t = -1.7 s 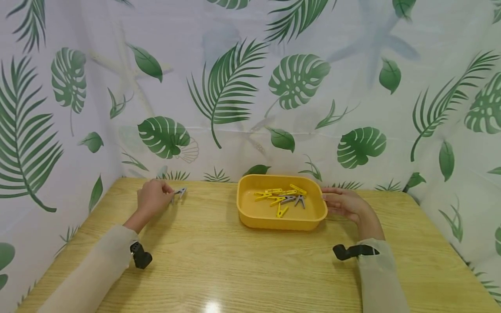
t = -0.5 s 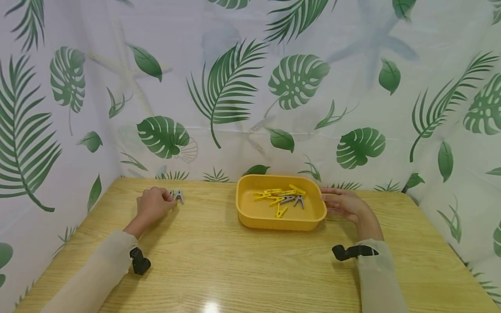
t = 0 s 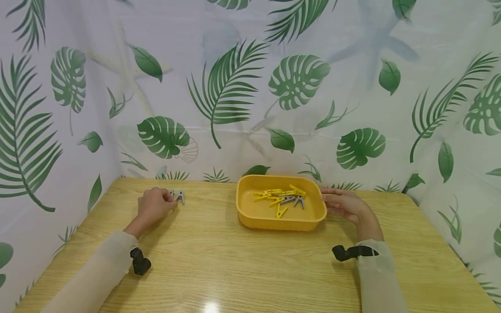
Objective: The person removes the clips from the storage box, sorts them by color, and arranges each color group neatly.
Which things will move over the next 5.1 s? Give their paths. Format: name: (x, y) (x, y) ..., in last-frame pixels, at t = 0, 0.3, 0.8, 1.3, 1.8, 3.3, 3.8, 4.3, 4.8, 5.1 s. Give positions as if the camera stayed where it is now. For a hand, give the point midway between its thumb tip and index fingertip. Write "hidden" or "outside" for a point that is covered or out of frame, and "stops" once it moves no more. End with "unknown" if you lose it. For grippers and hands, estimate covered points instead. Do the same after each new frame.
gray clothespin: (288, 199) (288, 199) (288, 199) (288, 199) (288, 199) (288, 200) (288, 200) (289, 197) (291, 182) (283, 174)
left hand: (188, 199) (188, 198) (193, 194) (228, 181) (274, 182) (288, 198) (288, 201) (290, 196) (290, 183) (283, 175)

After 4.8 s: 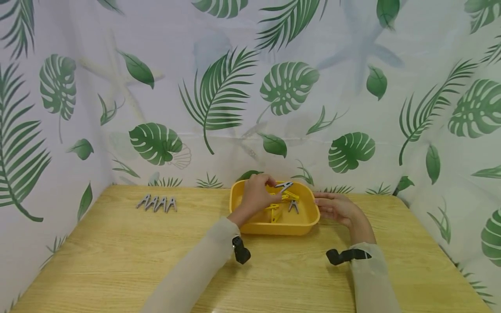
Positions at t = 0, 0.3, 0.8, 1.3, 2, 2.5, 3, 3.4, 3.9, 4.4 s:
gray clothespin: (284, 186) (276, 178) (236, 170) (202, 182) (184, 198) (184, 201) stops
left hand: (284, 188) (276, 180) (239, 176) (210, 186) (195, 200) (195, 204) (194, 207) (193, 208) (194, 207) (197, 202)

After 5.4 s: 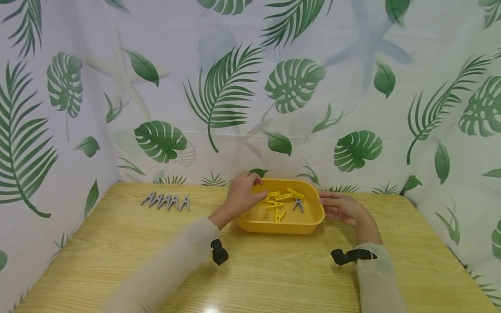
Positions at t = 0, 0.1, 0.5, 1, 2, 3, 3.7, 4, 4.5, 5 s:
left hand: (270, 187) (278, 187) (299, 192) (301, 199) (297, 204) (295, 202) (296, 197) (295, 196) (294, 197) (297, 201)

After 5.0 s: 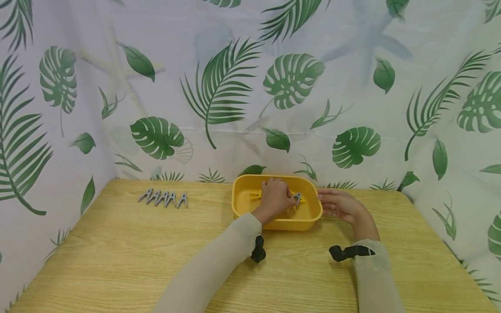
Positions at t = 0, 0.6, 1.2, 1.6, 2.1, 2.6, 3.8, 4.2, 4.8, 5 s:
gray clothespin: (297, 199) (301, 179) (279, 170) (243, 173) (201, 181) (193, 190) (192, 200) stops
left hand: (295, 197) (297, 181) (277, 173) (244, 176) (206, 184) (199, 190) (199, 200) stops

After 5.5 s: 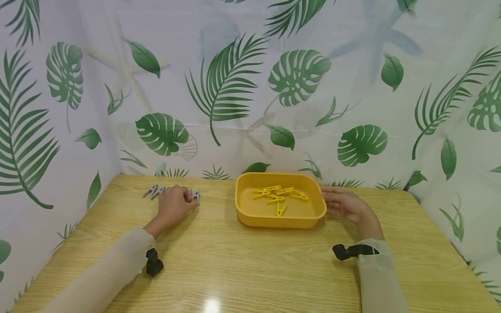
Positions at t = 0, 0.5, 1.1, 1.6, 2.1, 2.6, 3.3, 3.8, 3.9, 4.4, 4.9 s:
left hand: (205, 198) (210, 193) (233, 183) (263, 187) (267, 190) (266, 192) (266, 194) (270, 197) (270, 197) (273, 194) (269, 186)

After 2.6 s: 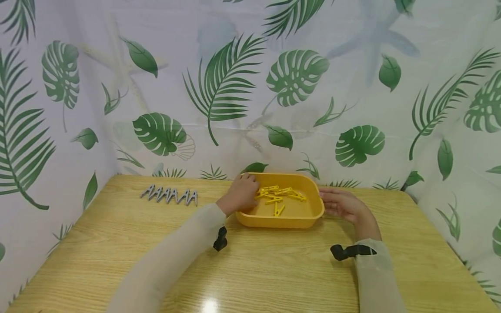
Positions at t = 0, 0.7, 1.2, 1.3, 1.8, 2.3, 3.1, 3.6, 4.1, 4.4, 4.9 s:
yellow clothespin: (261, 194) (263, 195) (266, 199) (266, 199) (268, 197) (263, 187) (168, 188) (144, 199) (138, 204) stops
left hand: (264, 192) (265, 194) (268, 197) (268, 197) (271, 194) (267, 187) (181, 186) (160, 197) (154, 203) stops

